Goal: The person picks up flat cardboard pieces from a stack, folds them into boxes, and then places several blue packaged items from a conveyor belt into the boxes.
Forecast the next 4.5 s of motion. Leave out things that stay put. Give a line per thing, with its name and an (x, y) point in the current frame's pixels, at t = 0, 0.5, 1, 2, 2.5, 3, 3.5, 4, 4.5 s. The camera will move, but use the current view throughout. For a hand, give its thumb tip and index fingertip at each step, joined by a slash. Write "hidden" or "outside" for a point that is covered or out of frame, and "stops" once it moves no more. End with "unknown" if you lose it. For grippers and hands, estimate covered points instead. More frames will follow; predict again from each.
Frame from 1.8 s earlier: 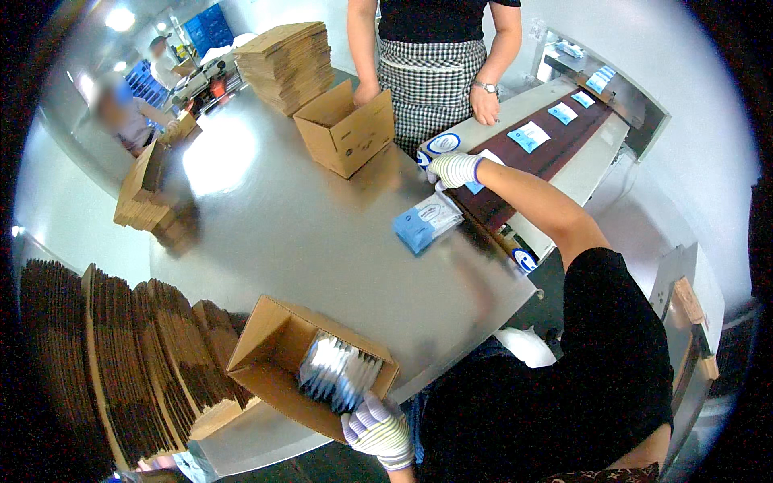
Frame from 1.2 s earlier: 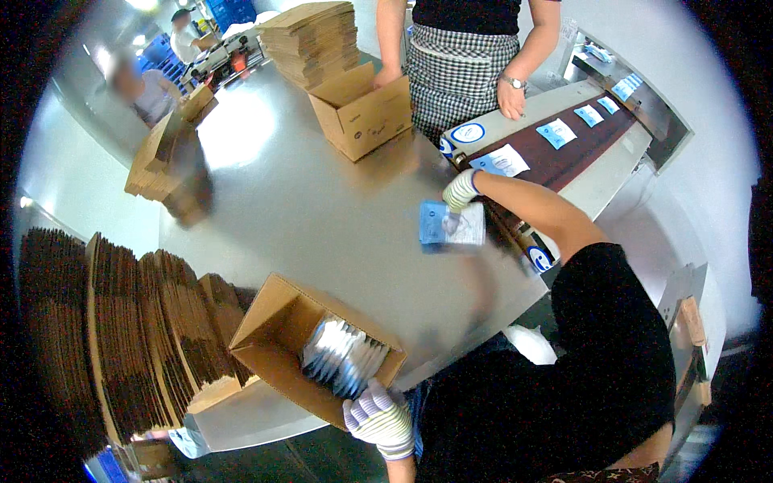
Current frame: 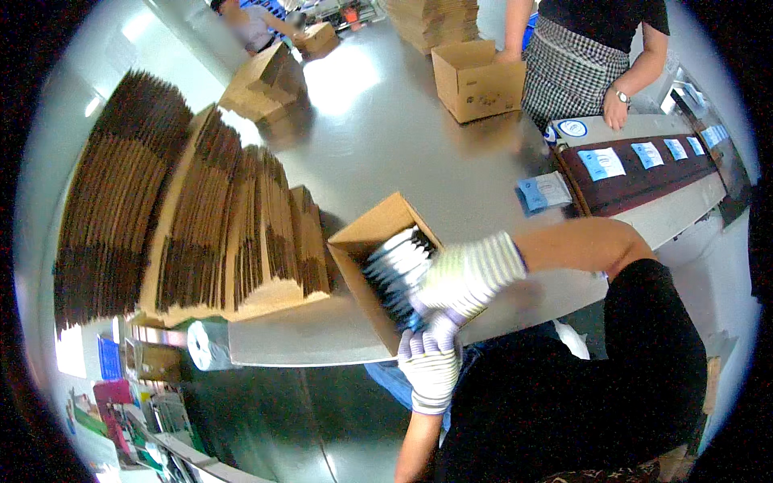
brown cardboard box: (384, 272) (381, 115) outside stops
brown cardboard box: hidden hidden (74, 196) (61, 188) (462, 88) (460, 255) (426, 285) (390, 260) (390, 286)
bunch of blue and white packets: (396, 263) (371, 130) hidden hidden hidden hidden hidden hidden hidden
left hand: (450, 338)/(445, 325) (423, 339)/(420, 327) (246, 369)/(219, 360) (72, 282)/(55, 285) (408, 304)/(401, 272) (397, 328)/(382, 309) (329, 341)/(326, 342) (340, 296)/(323, 275) (395, 280)/(391, 270)
right hand: (444, 330)/(426, 299) (388, 169)/(376, 147) (423, 251)/(418, 226) (433, 257)/(427, 236) (452, 215)/(446, 205) (551, 154)/(536, 149) (483, 192)/(484, 166) (428, 209)/(415, 182) (449, 248)/(436, 237)

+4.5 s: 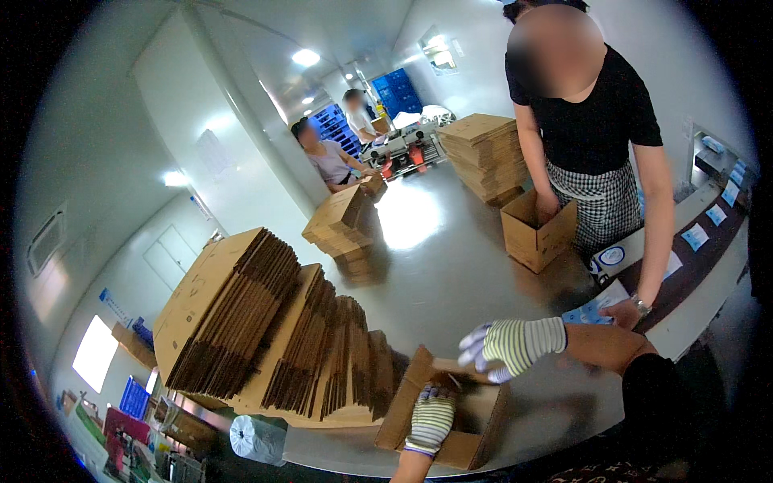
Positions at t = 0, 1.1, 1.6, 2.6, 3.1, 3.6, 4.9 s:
brown cardboard box: (447, 411) (474, 381) (461, 414) (458, 406) stops
left hand: (451, 406)/(450, 398) (431, 427)/(439, 419) (424, 445)/(419, 434) (481, 444)/(476, 437) (481, 445)/(474, 436) (479, 444)/(472, 434) (467, 449)/(446, 455)
right hand: (491, 382)/(483, 374) (488, 361)/(500, 307) (429, 467)/(407, 444) (476, 400)/(466, 390) (478, 399)/(469, 391) (476, 398)/(467, 390) (471, 396)/(461, 382)

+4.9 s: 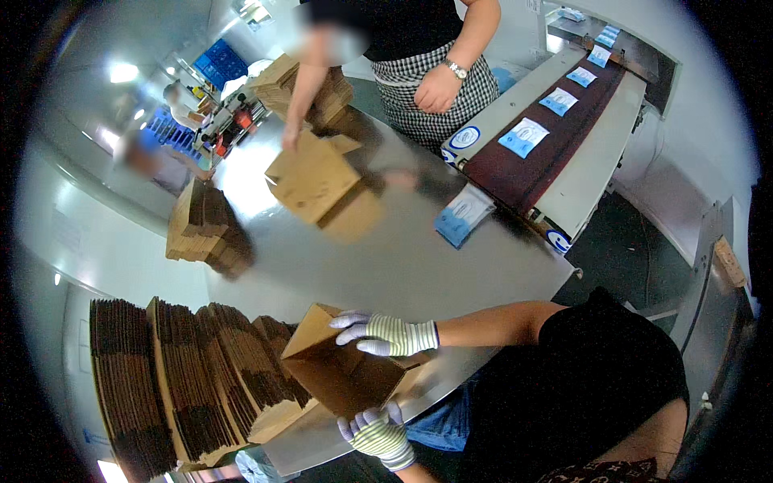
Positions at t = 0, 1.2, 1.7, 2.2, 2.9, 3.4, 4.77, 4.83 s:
brown cardboard box: (348, 362) (353, 363) (353, 363) (358, 361) (372, 367) (361, 358) (364, 344) (363, 348)
bunch of blue and white packets: (464, 214) (485, 306) (452, 263) (482, 329) (414, 355) (405, 358) stops
bunch of blue and white packets: hidden hidden hidden (463, 228) (463, 228) (463, 228) (500, 325) (497, 326)
left hand: (391, 400)/(376, 414) (399, 394)/(386, 412) (397, 394)/(386, 412) (415, 386)/(403, 400) (452, 399)/(447, 401) (424, 395)/(418, 397) (426, 393)/(420, 388) (426, 393)/(421, 390)
right hand: (359, 350)/(342, 340) (504, 301)/(485, 287) (472, 272)/(466, 249) (498, 335)/(476, 309) (437, 388)/(416, 386) (451, 216)/(439, 203) (502, 325)/(486, 310) (506, 324)/(484, 306)

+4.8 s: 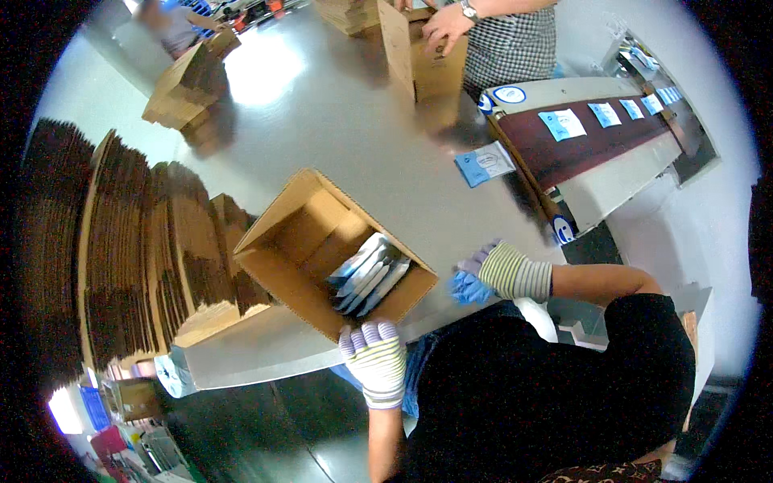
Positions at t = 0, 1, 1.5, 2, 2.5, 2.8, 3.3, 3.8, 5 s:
brown cardboard box: (333, 256) (321, 267) (362, 251) (376, 244) (363, 248) (358, 253) (339, 263) (332, 271) outside
bunch of blue and white packets: (471, 284) (336, 254) (345, 262) (345, 262) (345, 262) (345, 262) (345, 262) (345, 262) hidden
bunch of blue and white packets: (484, 164) (484, 164) (484, 164) (484, 164) (474, 167) (474, 227) (456, 215) (303, 256) hidden
left hand: (387, 329)/(384, 324) (394, 334)/(388, 330) (388, 327)/(383, 326) (392, 330)/(384, 328) (393, 331)/(385, 325) (396, 331)/(386, 323) (398, 331)/(393, 323) (404, 330)/(397, 321) (271, 379)/(248, 369)
right hand: (483, 285)/(467, 258) (371, 309)/(337, 286) (472, 199)/(461, 174) (493, 137)/(486, 122) (485, 168)/(475, 156) (488, 214)/(470, 200) (471, 196)/(456, 192) (322, 241)/(289, 220) (347, 241)/(339, 214)

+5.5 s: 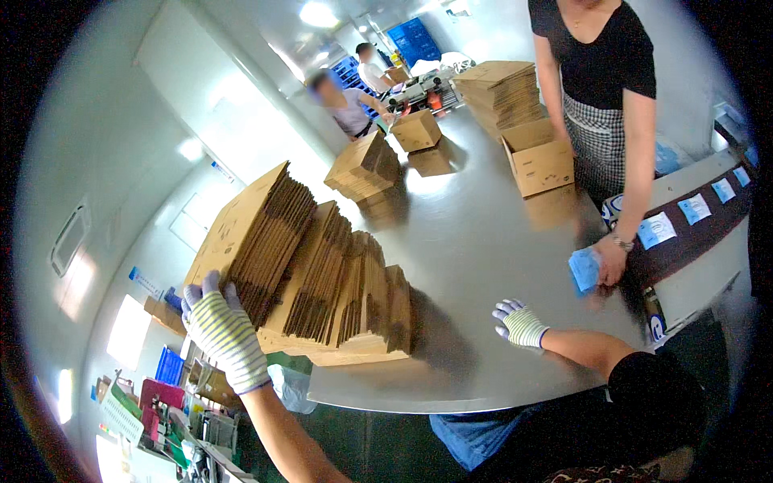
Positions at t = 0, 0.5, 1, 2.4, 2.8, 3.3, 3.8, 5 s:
brown cardboard box: (232, 232) (252, 239) (475, 276) (469, 341) (474, 339) (472, 354) (467, 360) (459, 337)
left hand: (224, 289)/(206, 274) (291, 320)/(283, 313) (424, 356)/(393, 334) (387, 365)/(381, 363) (433, 355)/(446, 347) (469, 347)/(472, 340) (459, 361)/(465, 358) (441, 384)/(432, 373)
right hand: (499, 330)/(497, 313) (483, 324)/(481, 308) (568, 262)/(558, 242) (512, 305)/(508, 278) (511, 317)/(513, 303) (490, 347)/(496, 345) (477, 339)/(474, 328) (483, 348)/(496, 335)

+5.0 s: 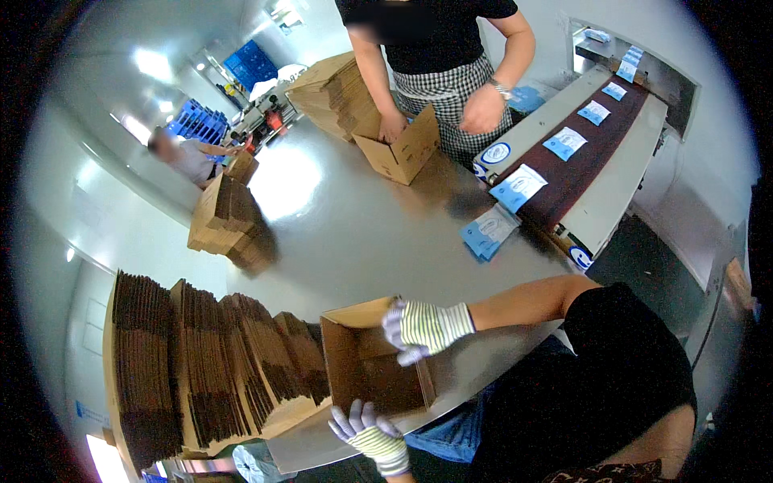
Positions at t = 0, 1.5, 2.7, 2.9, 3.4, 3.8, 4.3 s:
bunch of blue and white packets: hidden (489, 227) (489, 227) (489, 227) (489, 227) (489, 229) (495, 314)
left hand: (382, 415)/(368, 408) (372, 419)/(371, 414) (377, 412)/(382, 418) (377, 411)/(380, 420) (378, 412)/(384, 420) (375, 416)/(383, 425) (392, 404)/(385, 404)
right hand: (404, 362)/(410, 343) (377, 341)/(380, 336) (368, 339)/(368, 336) (366, 340)/(358, 334) (425, 278)/(423, 267) (482, 218)/(472, 210) (514, 327)/(493, 306)

